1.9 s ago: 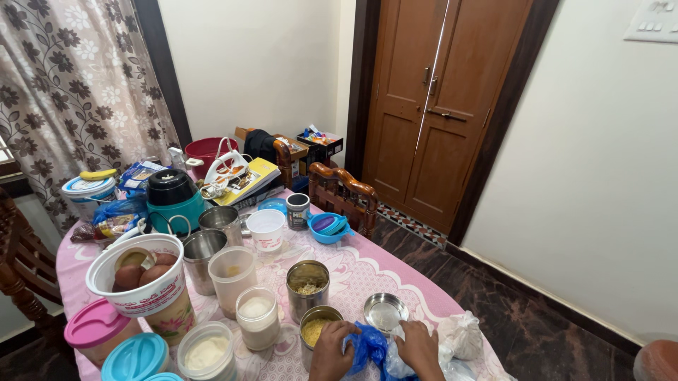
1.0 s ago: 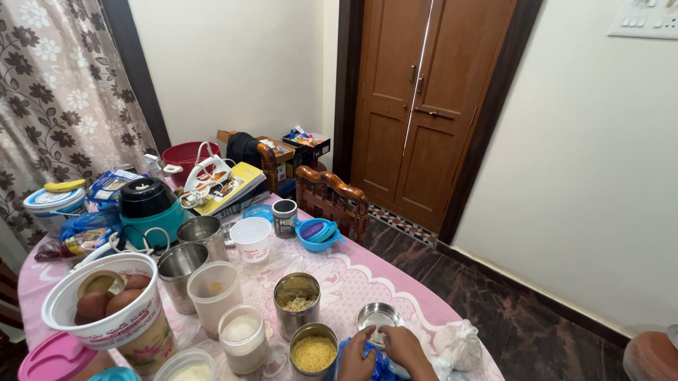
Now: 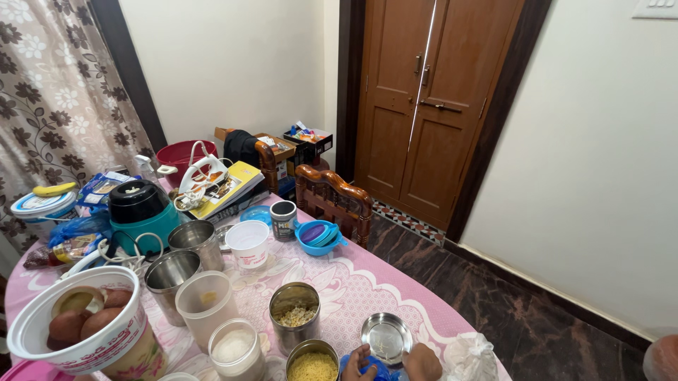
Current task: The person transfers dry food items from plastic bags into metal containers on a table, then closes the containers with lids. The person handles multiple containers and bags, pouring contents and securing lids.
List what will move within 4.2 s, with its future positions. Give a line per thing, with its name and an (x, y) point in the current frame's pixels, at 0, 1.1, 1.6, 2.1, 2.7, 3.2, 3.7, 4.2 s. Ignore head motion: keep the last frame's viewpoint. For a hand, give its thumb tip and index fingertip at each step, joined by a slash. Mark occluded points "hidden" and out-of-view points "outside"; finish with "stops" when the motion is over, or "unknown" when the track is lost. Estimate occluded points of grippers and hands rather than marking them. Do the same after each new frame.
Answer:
blue plastic bag: (379, 370) outside stops
round steel lid: (386, 337) (362, 337) (318, 355) (307, 375) (330, 346) (322, 336) (331, 333) (316, 302)
steel canister of yellow grains: (312, 367) (317, 376) (316, 378) outside (321, 374) stops
left hand: (378, 362)/(368, 338) outside/(291, 348) outside/(285, 352) outside/(292, 356) (313, 376)/(298, 342) (294, 354)/(290, 341) (315, 350)/(306, 340) (280, 335)/(274, 322)
right hand: (401, 350)/(414, 352) (385, 333)/(392, 331) (338, 364)/(339, 342) outside/(318, 375) (351, 338)/(350, 338) (367, 327)/(339, 328) (357, 334)/(327, 320) (312, 308)/(324, 275)

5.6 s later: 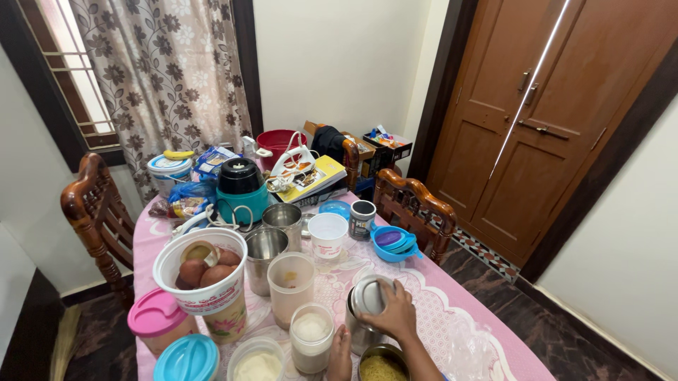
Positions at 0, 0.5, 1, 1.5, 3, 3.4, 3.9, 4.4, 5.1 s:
round steel lid: (373, 297) (416, 331) (419, 364) (425, 375) stops
steel canister of yellow grains: (383, 369) (380, 374) (382, 374) (381, 367) (370, 367) (348, 354) (348, 357) (350, 350) (350, 350)
steel canister of pale split pulses: (362, 320) (362, 320) (362, 320) (366, 316) (335, 300) stops
left hand: (347, 325)/(344, 317) (368, 369)/(360, 346) (367, 370)/(361, 348) (338, 348)/(336, 329) (348, 365)/(343, 352) (327, 358)/(328, 350) (331, 362)/(329, 349) (373, 342)/(374, 323) (385, 296)/(386, 271)
right hand: (360, 318)/(382, 280) (402, 341)/(429, 316) (406, 374)/(425, 341) (384, 310)/(393, 309) (380, 349)/(381, 353) (362, 339)/(361, 345) (371, 342)/(374, 345) (411, 347)/(414, 333) (405, 308)/(407, 288)

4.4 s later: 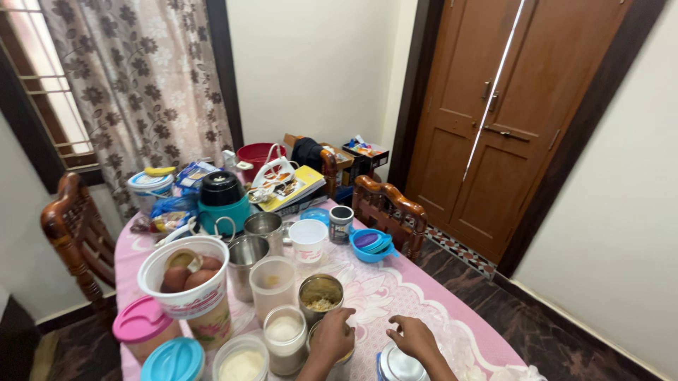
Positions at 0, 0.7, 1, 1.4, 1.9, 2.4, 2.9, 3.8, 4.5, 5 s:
large blue lid with tabs: (372, 247) (372, 247) (372, 247) (372, 247) (379, 242) (381, 274) (382, 306) (383, 340) stops
round turquoise lid: (378, 244) (378, 244) (378, 244) (378, 244) (381, 242) (386, 277) (393, 309) (400, 371) (396, 360) (365, 350)
round purple lid: (366, 239) (366, 239) (366, 239) (366, 239) (374, 233) (378, 266) (377, 299) (378, 338) stops
left hand: (352, 330)/(352, 312) (365, 291)/(365, 268) (369, 283)/(368, 260) (373, 277)/(372, 253) (371, 278)/(371, 255) (373, 287)/(374, 264) (388, 330)/(389, 306) (396, 367)/(397, 360) (371, 364)/(375, 358) (339, 351)/(344, 346)
right hand: (388, 333)/(391, 321) (384, 301)/(385, 284) (384, 289)/(386, 268) (382, 273)/(383, 248) (380, 260)/(376, 249) (385, 293)/(383, 294) (394, 343)/(388, 332) outside/(405, 373) (414, 379)/(426, 349) outside/(375, 325)

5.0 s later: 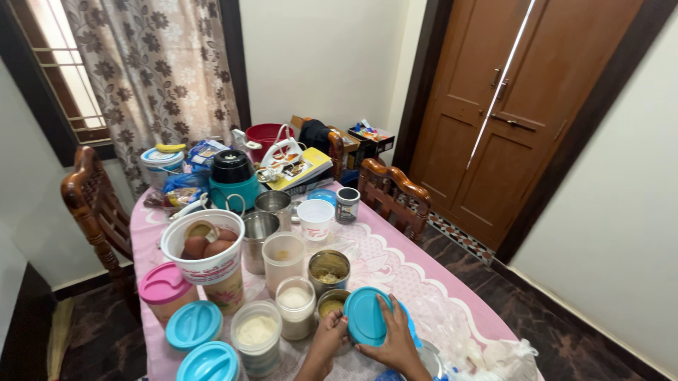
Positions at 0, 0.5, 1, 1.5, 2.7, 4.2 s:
round turquoise lid: (369, 315) (318, 273) (291, 244) (282, 237) (284, 239) (286, 248)
left hand: (345, 316)/(350, 312) (274, 281)/(275, 270) (269, 262)/(265, 247) (275, 249)/(263, 243) (276, 244)/(267, 240) (342, 301)/(338, 287)
right hand: (358, 348)/(380, 293) (314, 298)/(333, 257) (286, 265)/(303, 233) (276, 255)/(288, 225) (278, 259)/(285, 223) (392, 319)/(393, 307)

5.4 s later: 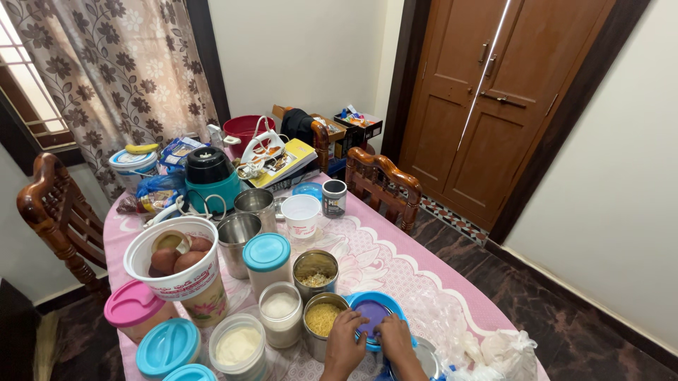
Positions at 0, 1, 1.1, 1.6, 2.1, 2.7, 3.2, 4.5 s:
round purple lid: (371, 316) (386, 322) (383, 323) (352, 312) (296, 305) (281, 300) stops
left hand: (364, 333)/(367, 321) (379, 321)/(372, 311) (375, 323)/(366, 312) (346, 314)/(342, 303) (256, 298)/(259, 287) (255, 306)/(254, 287) (260, 305)/(254, 285) (262, 305)/(258, 282)
right hand: (376, 337)/(372, 330) (407, 306)/(396, 307) (404, 306)/(398, 304) (344, 341)/(352, 290) (289, 334)/(294, 283) (272, 326)/(278, 280) (272, 321)/(275, 283) (279, 298)/(282, 273)

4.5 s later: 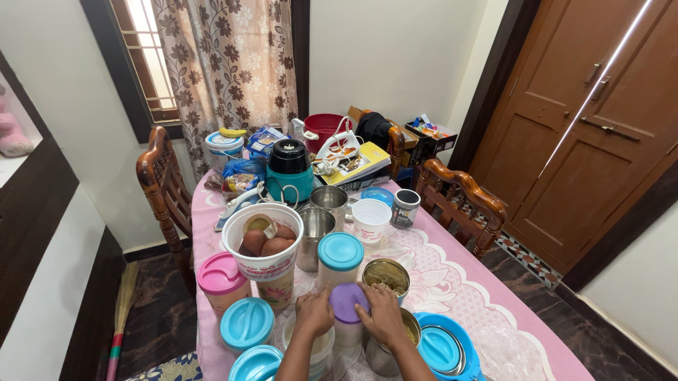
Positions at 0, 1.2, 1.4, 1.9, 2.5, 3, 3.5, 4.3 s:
small light blue ridged lid: (438, 349) (438, 349) (438, 349) (438, 349) (438, 349) (450, 362) (442, 347) (439, 342)
left hand: (329, 307)/(327, 283) (328, 309)/(327, 287) (329, 310)/(326, 285) (326, 314)/(323, 286) (389, 327)/(389, 297) (447, 372)/(456, 345) (439, 360)/(447, 336) (436, 353)/(446, 329)
right hand: (355, 305)/(360, 281) (344, 327)/(359, 286) (341, 328)/(359, 291) (341, 332)/(363, 296) (417, 336)/(426, 323) (462, 373)/(463, 364) (444, 358)/(446, 353) (436, 347)/(440, 340)

